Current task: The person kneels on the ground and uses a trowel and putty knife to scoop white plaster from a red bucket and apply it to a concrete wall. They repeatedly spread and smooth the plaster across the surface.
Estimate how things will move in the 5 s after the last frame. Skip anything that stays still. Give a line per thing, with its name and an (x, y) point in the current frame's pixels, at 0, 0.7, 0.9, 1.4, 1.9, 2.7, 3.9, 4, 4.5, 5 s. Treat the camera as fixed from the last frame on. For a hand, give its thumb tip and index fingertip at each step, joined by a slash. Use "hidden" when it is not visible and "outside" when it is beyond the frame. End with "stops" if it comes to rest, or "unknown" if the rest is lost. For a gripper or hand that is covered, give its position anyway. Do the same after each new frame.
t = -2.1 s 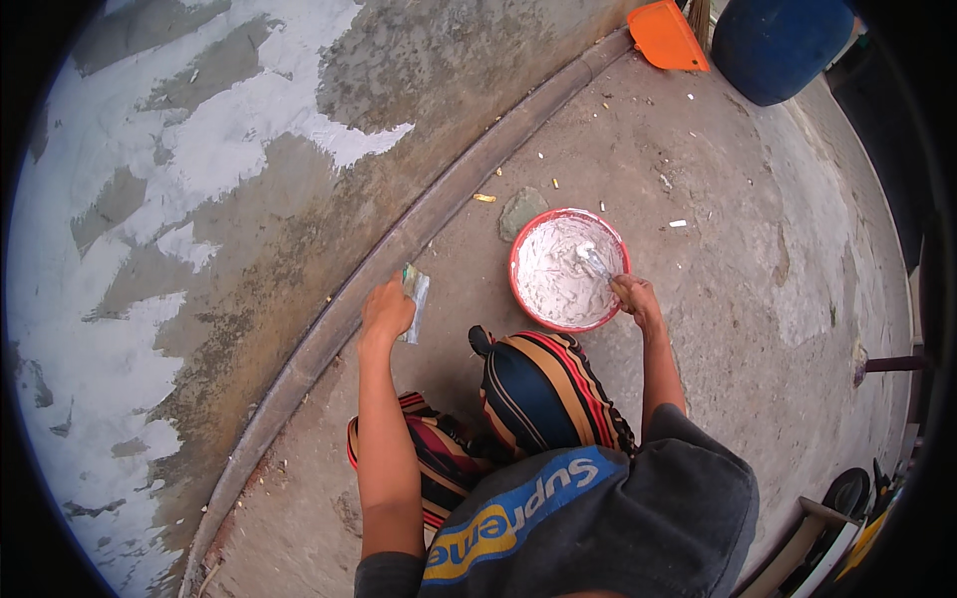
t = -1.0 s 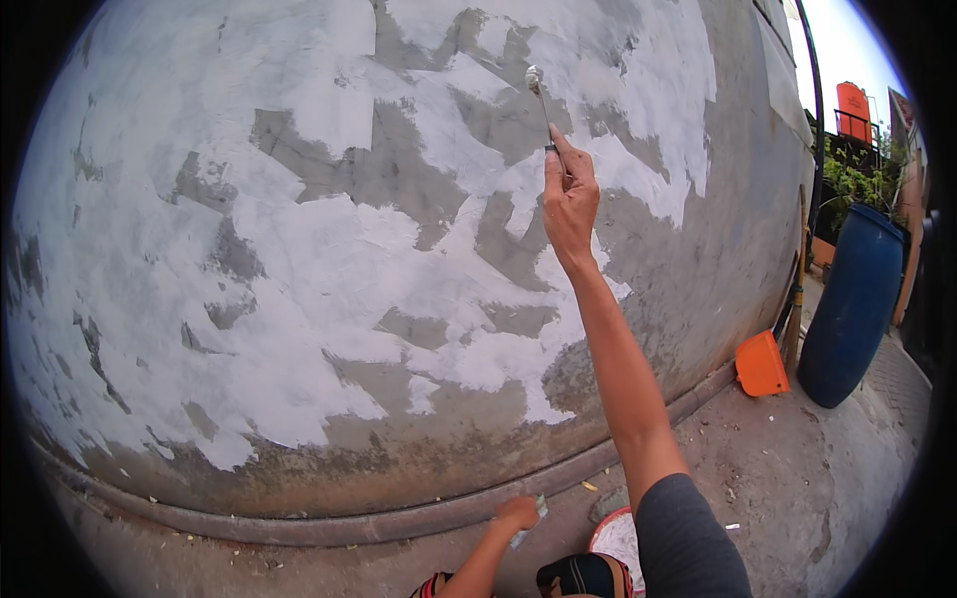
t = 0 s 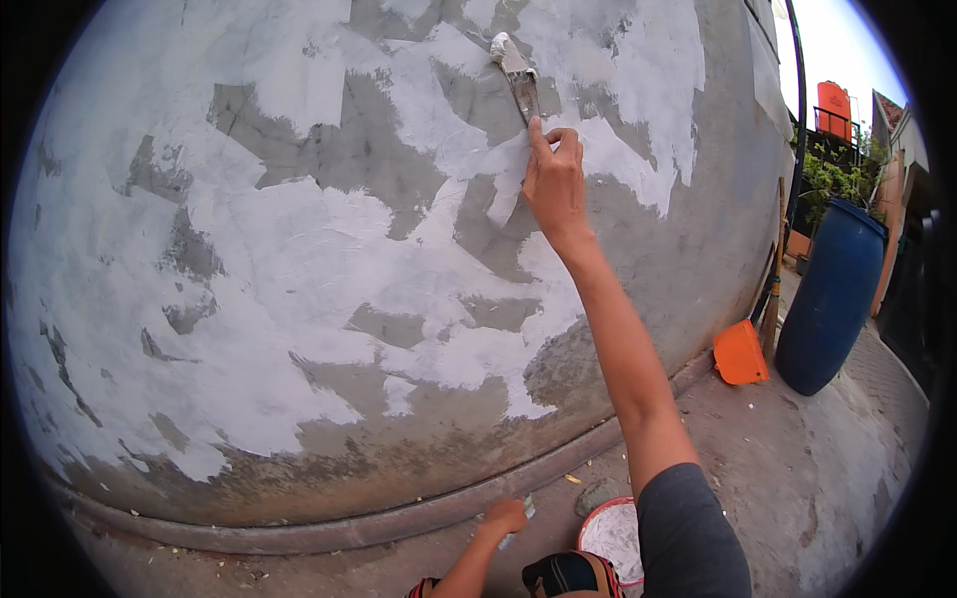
putty knife with wooden handle: (528, 105) (506, 114) (531, 132) (642, 552) (641, 558) (640, 566) stops
rectangular metal trowel with green edge: (522, 516) (520, 515) (519, 510) (518, 488) (524, 454) (595, 84) (489, 113) (485, 138) (538, 55) (537, 94)
left hand: (518, 514)/(518, 505) (515, 515)/(514, 504) (513, 509)/(512, 496) (506, 484)/(501, 473) (514, 472)/(514, 463) (458, 501)/(458, 496) (495, 518)/(494, 510) (493, 520)/(492, 512) (491, 521)/(487, 513) (505, 531)/(501, 522)
right hand: (538, 158)/(533, 121) (527, 141)/(526, 149) (548, 156)/(549, 158) (649, 561)/(651, 557) (537, 508)/(537, 478) (600, 101)/(604, 89) (523, 128)/(486, 99) (521, 142)/(483, 123) (545, 69)/(541, 45) (558, 107)/(546, 86)

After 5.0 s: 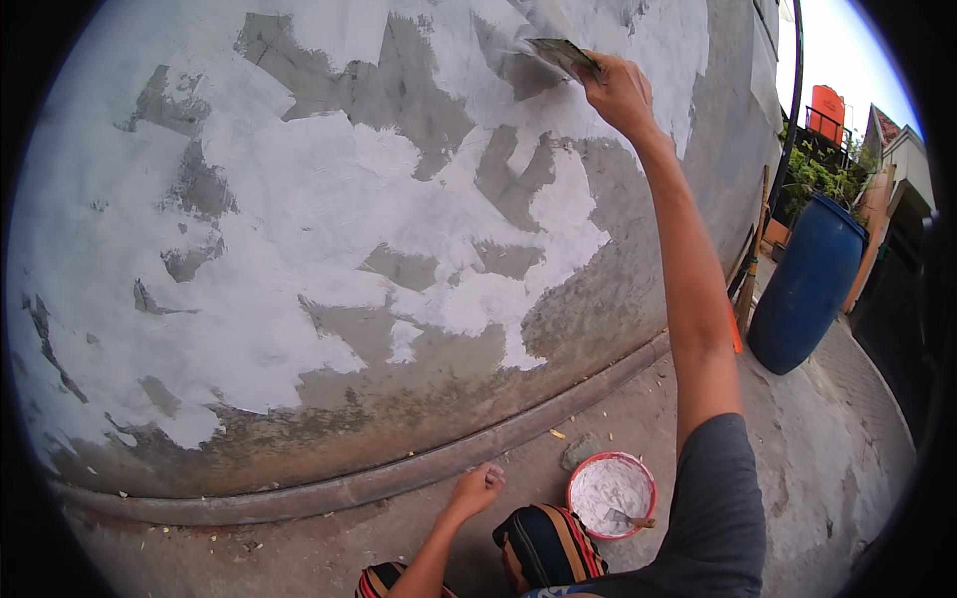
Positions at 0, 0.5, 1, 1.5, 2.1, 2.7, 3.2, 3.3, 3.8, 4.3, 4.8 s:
rectangular metal trowel with green edge: (564, 57) (579, 16) outside (618, 10) outside outside outside outside outside outside outside
right hand: (582, 71)/(573, 51) (582, 29)/(588, 23) (562, 6)/outside (619, 10)/(631, 6) outside outside outside outside outside outside outside

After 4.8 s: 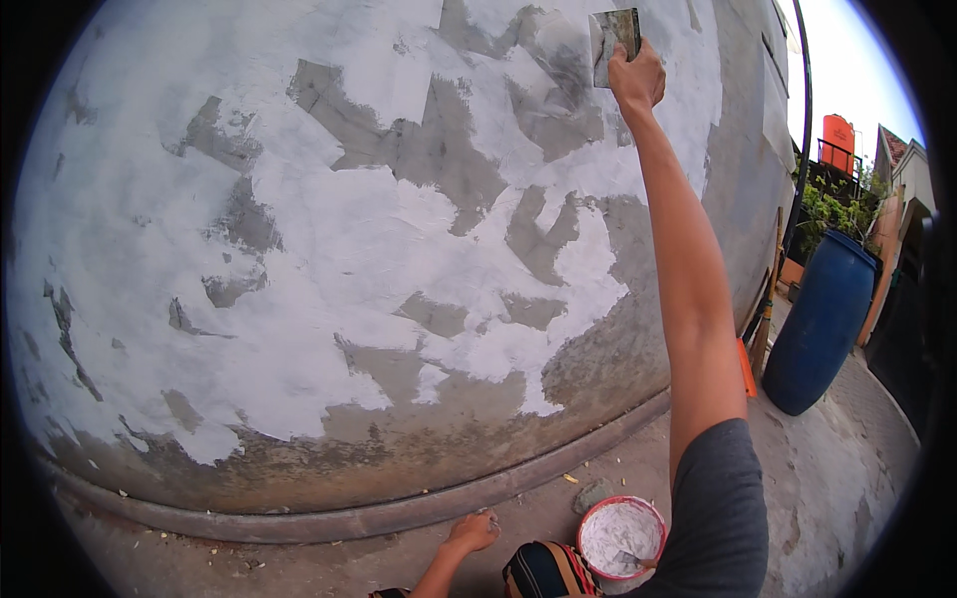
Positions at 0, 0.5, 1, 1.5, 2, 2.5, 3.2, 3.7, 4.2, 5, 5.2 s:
rectangular metal trowel with green edge: (615, 43) (541, 30) (515, 37) (596, 40) (522, 30) (535, 10) (577, 17) (503, 56) (479, 86) (498, 36) outside
right hand: (616, 43)/(627, 42) (553, 42)/(553, 30) (526, 70)/(526, 34) (599, 47)/(600, 53) (535, 44)/(522, 28) (549, 29)/(537, 5) (581, 3)/outside (530, 75)/(510, 54) (511, 102)/(496, 78) (508, 49)/(497, 32) outside

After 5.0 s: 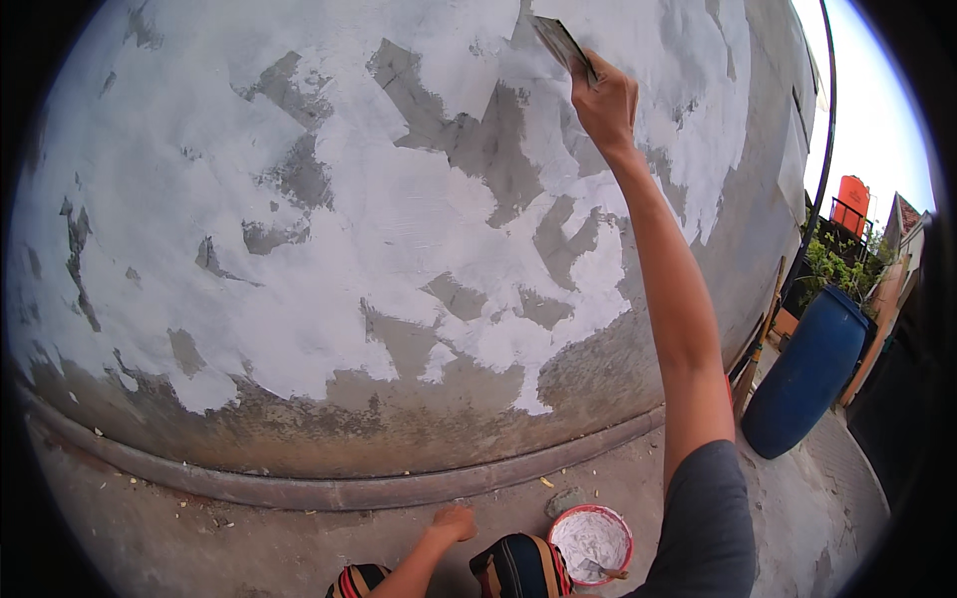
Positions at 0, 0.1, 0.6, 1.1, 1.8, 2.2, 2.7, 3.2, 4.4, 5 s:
rectangular metal trowel with green edge: (564, 48) outside (509, 59) (519, 6) (508, 56) outside (483, 86) (571, 73) (483, 105) (491, 146)
right hand: (570, 61)/(563, 44) (570, 14)/outside (534, 61)/(523, 43) (546, 29)/(526, 3) (532, 85)/(513, 54) (587, 9)/outside (519, 107)/(495, 86) (587, 92)/(581, 71) (505, 140)/(493, 105) (517, 165)/(487, 138)

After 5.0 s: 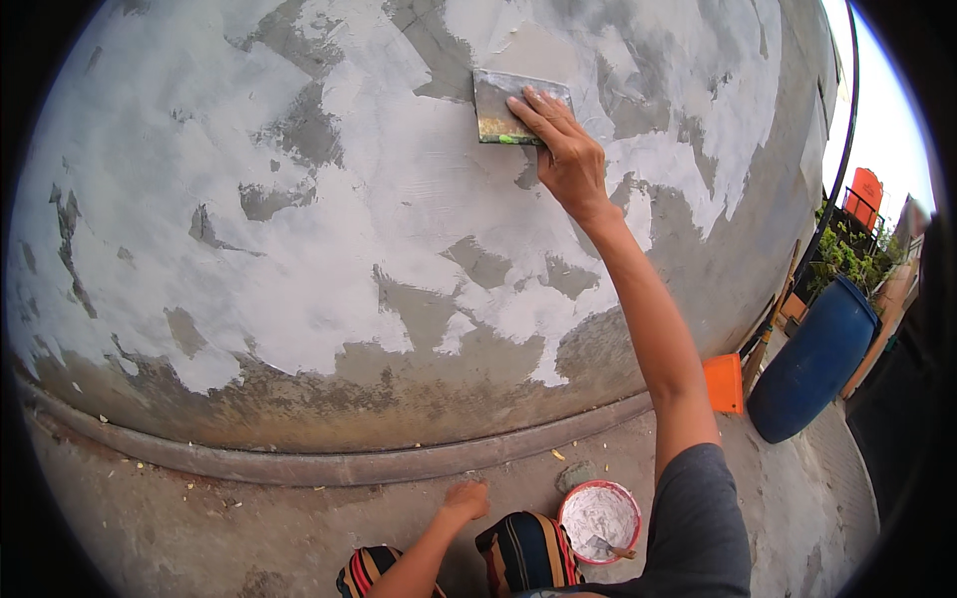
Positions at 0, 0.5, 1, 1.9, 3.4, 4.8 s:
rectangular metal trowel with green edge: (517, 109) (533, 25) (597, 29) (400, 125) (390, 25) outside
right hand: (545, 130)/(514, 100) (574, 57)/(545, 28) (613, 75)/(593, 40) (437, 144)/(399, 110) (450, 38)/(410, 17) outside

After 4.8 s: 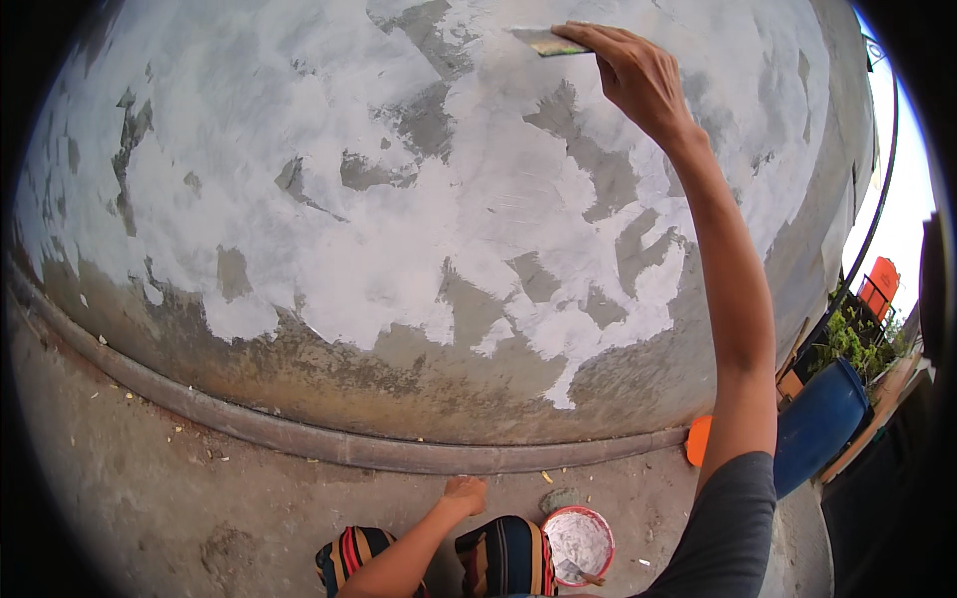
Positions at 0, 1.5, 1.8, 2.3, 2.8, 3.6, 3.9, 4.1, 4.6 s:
rectangular metal trowel with green edge: (549, 40) (516, 27) (432, 74) (518, 137) (629, 116) (541, 110) (576, 85) (553, 114) (543, 123)
right hand: (599, 55)/(568, 30) (515, 66)/(513, 29) (467, 112)/(449, 74) (534, 176)/(529, 133) (628, 137)/(632, 117) (561, 147)/(544, 114) (591, 127)/(579, 96) (574, 146)/(559, 111) (567, 131)/(569, 114)

